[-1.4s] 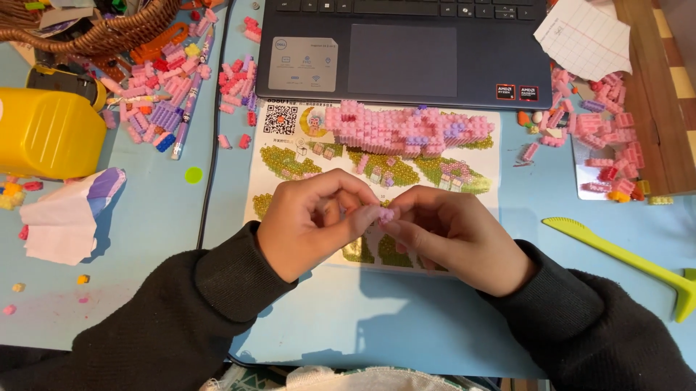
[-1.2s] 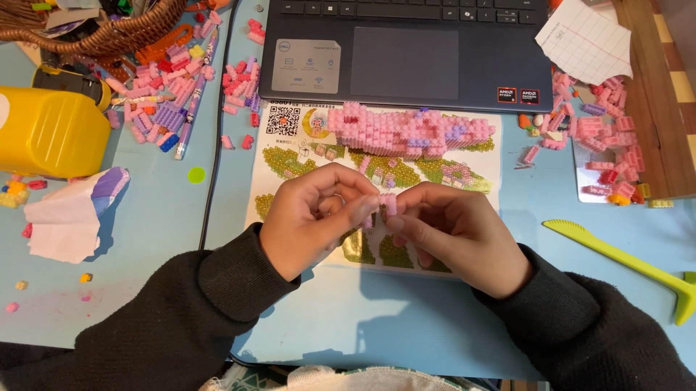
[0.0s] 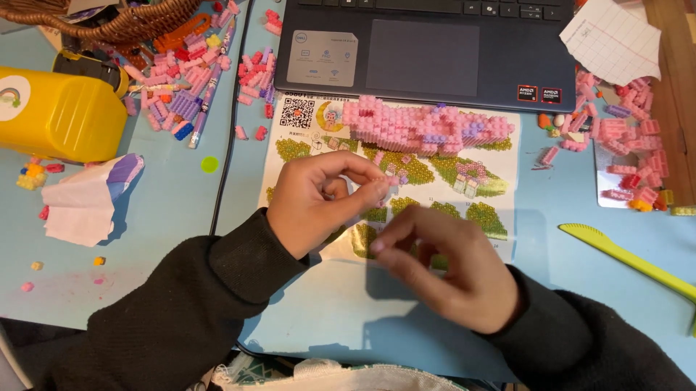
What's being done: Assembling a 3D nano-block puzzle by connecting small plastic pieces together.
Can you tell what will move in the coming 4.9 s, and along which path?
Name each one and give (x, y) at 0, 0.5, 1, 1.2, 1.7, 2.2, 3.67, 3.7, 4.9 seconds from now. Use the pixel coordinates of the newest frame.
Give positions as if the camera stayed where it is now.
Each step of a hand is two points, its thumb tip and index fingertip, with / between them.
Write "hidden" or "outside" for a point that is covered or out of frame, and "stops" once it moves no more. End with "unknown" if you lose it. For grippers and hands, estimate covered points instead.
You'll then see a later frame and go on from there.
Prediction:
small pink nano-block cluster: (389, 182) (397, 214) (392, 208) (392, 202) (392, 205) (393, 206) (380, 220) (381, 222) (328, 266)
left hand: (383, 188)/(384, 187) (387, 198)/(403, 197) (382, 191)/(407, 207) (381, 185)/(404, 197) (380, 190)/(402, 195) (382, 191)/(404, 200) (363, 243)/(379, 229) (362, 245)/(377, 230) (304, 272)/(314, 264)
right hand: (388, 248)/(385, 254) (399, 231)/(398, 229) (403, 230)/(398, 226) (403, 231)/(401, 221) (402, 230)/(401, 222) (401, 229)/(400, 223) (395, 225)/(392, 226) (395, 227)/(394, 227) (350, 272)/(346, 255)

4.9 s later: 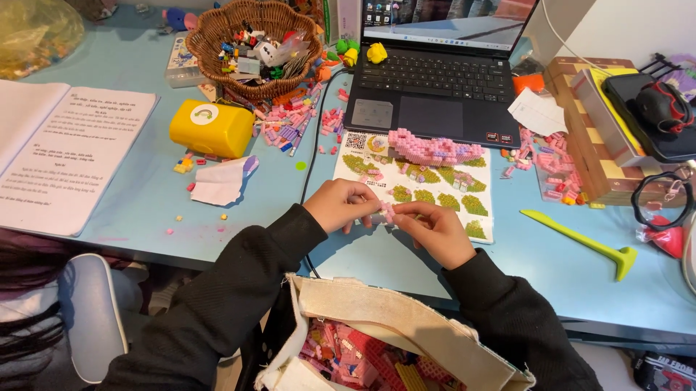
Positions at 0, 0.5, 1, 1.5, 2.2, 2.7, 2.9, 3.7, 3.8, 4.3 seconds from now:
small pink nano-block cluster: (387, 212) (404, 195) (408, 211) (407, 205) (407, 208) stops
left hand: (378, 204)/(379, 208) (398, 198)/(402, 187) (405, 205)/(406, 198) (406, 209)/(407, 198) (407, 209)/(405, 204) (406, 221)/(405, 208) stops
right hand: (399, 218)/(395, 213) (410, 208)/(406, 211) (468, 193)/(461, 187) (478, 173)/(472, 168) (466, 100)/(447, 104) (470, 99)/(445, 116) (471, 99)/(447, 114) (468, 105)/(448, 117) stops

